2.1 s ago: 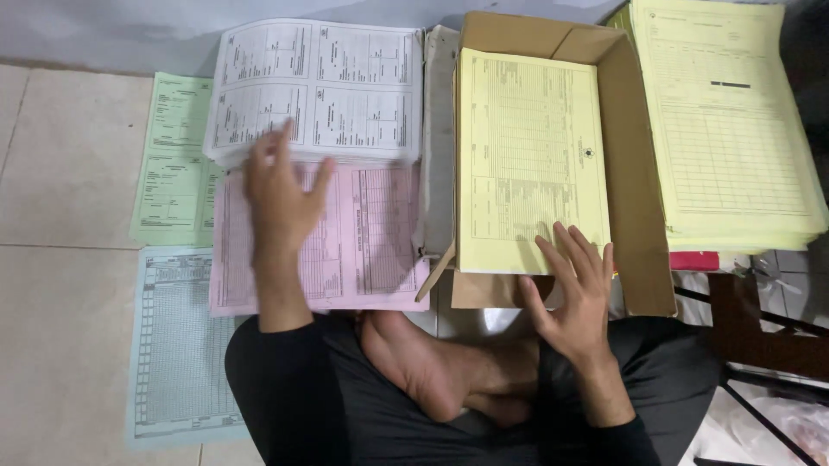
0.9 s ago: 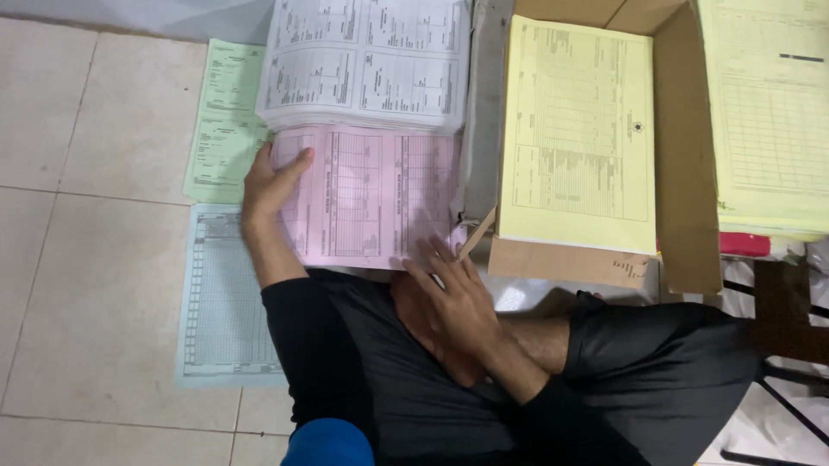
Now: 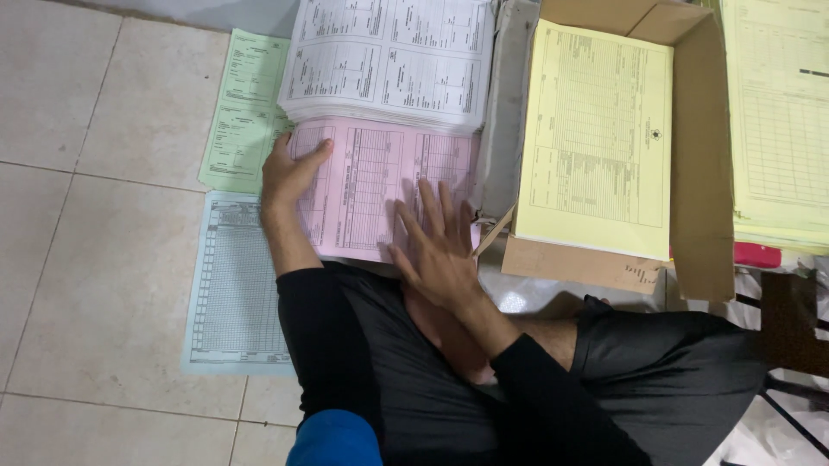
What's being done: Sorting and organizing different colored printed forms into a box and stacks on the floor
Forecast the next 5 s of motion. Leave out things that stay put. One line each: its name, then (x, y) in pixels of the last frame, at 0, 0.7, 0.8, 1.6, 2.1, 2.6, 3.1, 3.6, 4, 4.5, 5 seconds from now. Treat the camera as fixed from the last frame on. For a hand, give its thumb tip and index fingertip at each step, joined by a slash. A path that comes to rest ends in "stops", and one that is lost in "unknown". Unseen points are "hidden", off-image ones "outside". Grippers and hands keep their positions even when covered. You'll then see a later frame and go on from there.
yellow printed form: (598, 138) (598, 138) (598, 138) (598, 138) (604, 148) (683, 169) outside (807, 115) (787, 109) (794, 98) (794, 98)
left hand: (339, 145)/(296, 138) (340, 140)/(294, 137) (339, 139)/(293, 139) (459, 228)/(467, 199) (583, 279)/(602, 247) (439, 286)/(447, 226) (403, 289)/(426, 237) (416, 302)/(435, 236) (438, 286)/(448, 229) (569, 270)/(595, 228) (578, 255)/(594, 250)
right hand: (387, 246)/(398, 204) (390, 249)/(412, 198) (392, 258)/(415, 206) (619, 258)/(629, 219) (669, 251)/(646, 246) (821, 253)/(815, 251) outside outside outside (721, 269)/(731, 256) (661, 292)/(667, 269)

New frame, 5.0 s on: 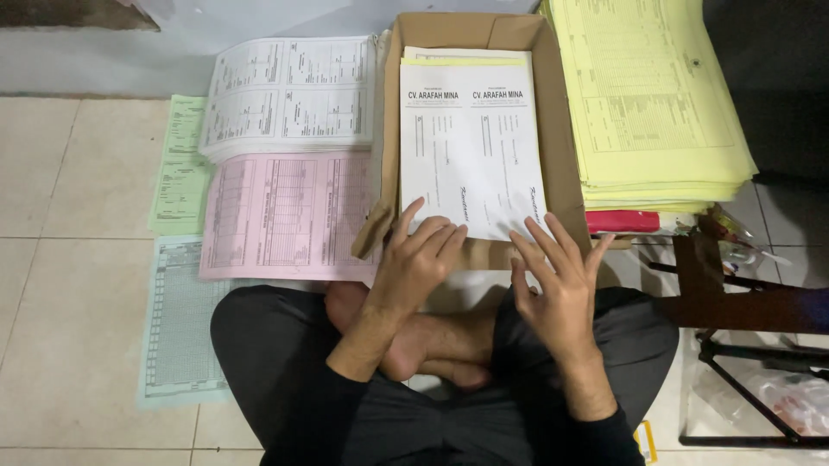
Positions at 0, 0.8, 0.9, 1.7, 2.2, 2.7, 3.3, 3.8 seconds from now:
white CV. Arafah Mina receipt sheet: (470, 153) (469, 190) (477, 186) (243, 83) (270, 100) (283, 97) (283, 98) (296, 97)
left hand: (453, 238)/(462, 231) (436, 150)/(371, 121) (443, 161)/(390, 116) (231, 131)/(185, 110) (286, 147)/(230, 126) (317, 150)/(267, 126) (287, 132)/(215, 108) (251, 150)/(210, 110)
right hand: (518, 257)/(509, 235) (518, 271)/(505, 277) (519, 274)/(506, 281) (465, 249)/(471, 221) (456, 244)/(460, 221) stops

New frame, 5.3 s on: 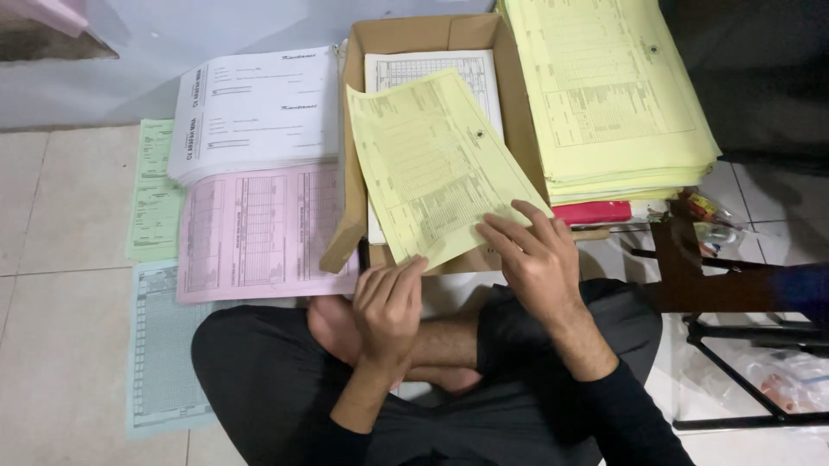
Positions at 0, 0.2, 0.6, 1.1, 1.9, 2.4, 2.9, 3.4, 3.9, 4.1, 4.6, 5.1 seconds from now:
yellow printed form: (440, 168) (461, 153) (603, 87) stops
white form with printed table: (434, 71) (434, 71) (434, 71) (434, 71) (434, 71) (441, 166) (442, 158) (439, 154) (463, 202) (497, 236) (514, 240) (273, 105)
left hand: (420, 265)/(427, 259) (442, 257)/(453, 248) (534, 201)/(557, 184) (551, 210)/(541, 171) (429, 259)/(431, 238) (420, 260)/(427, 247) (406, 258)/(424, 228) (405, 250)/(418, 224) (474, 298)/(444, 254) (424, 319)/(402, 281) (450, 279)/(453, 214) (231, 164)/(166, 125)
right hand: (499, 228)/(479, 228) (523, 203)/(501, 206) (666, 150)/(654, 147) (674, 166)/(671, 144) (613, 177)/(616, 169) (629, 168)/(636, 157) (650, 175)/(660, 160) (663, 168)/(689, 134) (546, 246)/(535, 223) (564, 266)/(571, 255) (593, 299)/(607, 286) (402, 151)/(402, 123)

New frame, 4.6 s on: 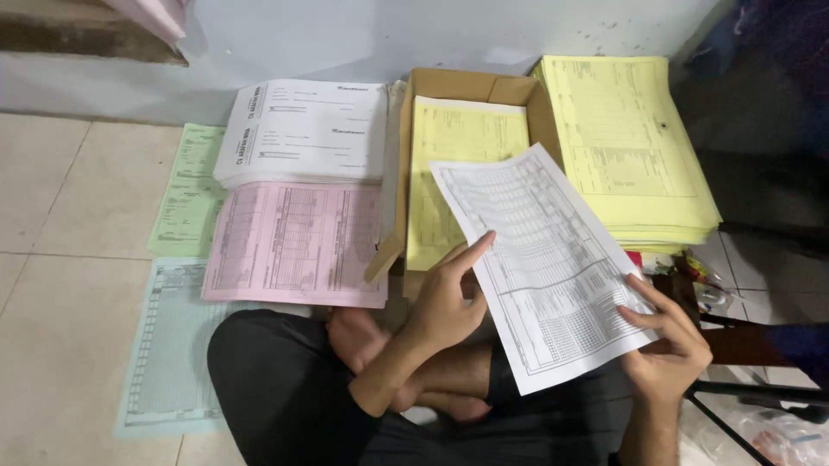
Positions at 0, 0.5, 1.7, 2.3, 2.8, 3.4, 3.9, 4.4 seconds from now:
white form with printed table: (541, 263) (336, 123) (288, 126) (290, 123) (294, 126) (305, 125) stops
yellow printed form: (466, 149) (466, 149) (466, 149) (466, 149) (466, 149) (466, 149) (473, 178) (549, 175)
left hand: (483, 291)/(493, 233) (302, 169)/(253, 129) (323, 166)/(300, 152) (322, 172)/(304, 148) (331, 177)/(316, 151) (464, 283)/(465, 246) (442, 269)/(451, 259) (491, 292)/(508, 279)
right hand: (609, 324)/(623, 312) (456, 173)/(460, 149) (448, 205)/(447, 196) (449, 205)/(447, 195) (449, 202)/(447, 194) (467, 211)/(468, 181) (540, 279)/(529, 252) (599, 244)/(597, 242)

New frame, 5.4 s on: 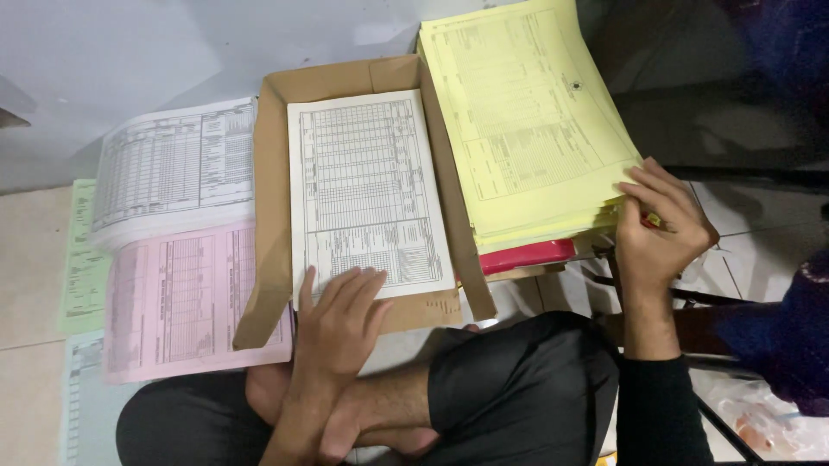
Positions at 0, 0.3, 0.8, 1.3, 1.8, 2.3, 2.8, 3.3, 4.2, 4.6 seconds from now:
yellow printed form: (528, 114) (530, 112) (528, 113) (546, 103) stops
white form with printed table: (368, 194) (368, 194) (370, 198) (375, 216) (417, 286) (418, 313) (117, 241) (173, 232) (199, 177) (198, 167)
left hand: (389, 304)/(380, 274) (353, 324)/(362, 292) (350, 317)/(354, 292) (345, 323)/(349, 308) (300, 417)/(300, 360) (330, 378)/(313, 334) (107, 342)/outside (188, 271)/(129, 266) (217, 206)/(194, 205) (227, 199)/(207, 184)
right hand: (631, 196)/(625, 185) (627, 198)/(620, 185) (631, 198)/(621, 186) (543, 268)/(541, 230) (485, 373)/(469, 351) (500, 378)/(496, 349) (346, 326)/(344, 264) (349, 250)/(363, 209) (346, 249)/(356, 209) (347, 249)/(355, 209)

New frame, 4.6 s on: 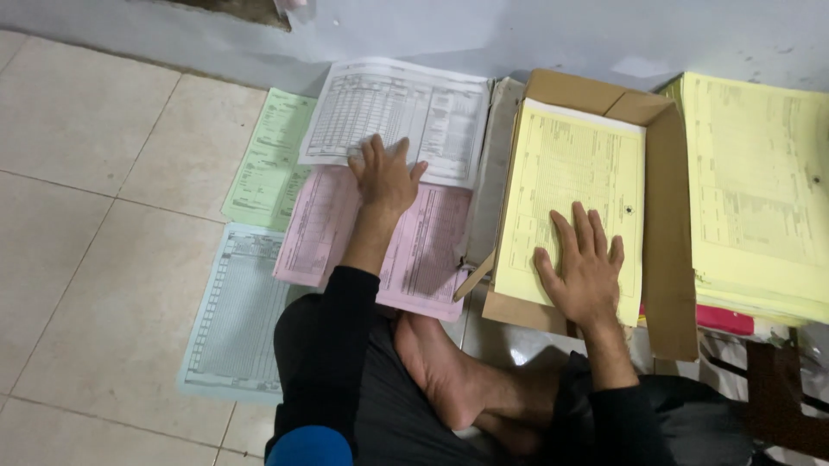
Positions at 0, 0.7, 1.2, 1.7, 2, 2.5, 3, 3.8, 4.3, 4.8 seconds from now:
white form with printed table: (398, 123) (397, 118) (398, 117) (415, 125) stops
yellow printed form: (574, 210) (574, 210) (574, 210) (574, 210) (578, 208) (603, 243) (776, 199) (774, 196) (774, 192) (788, 194)
left hand: (422, 162)/(405, 141) (426, 161)/(400, 134) (440, 173)/(426, 145) (547, 308)/(569, 283) (534, 298)/(545, 289) (588, 361)/(608, 354) (703, 319)/(750, 313) (731, 300)/(763, 291) (738, 302)/(756, 289) (676, 295)/(688, 273)
right hand: (539, 250)/(553, 216) (540, 250)/(554, 216) (542, 251)/(556, 215) (544, 251)/(557, 216) (625, 280)/(625, 234) (715, 312)/(690, 315) outside outside outside (783, 281)/(767, 266)

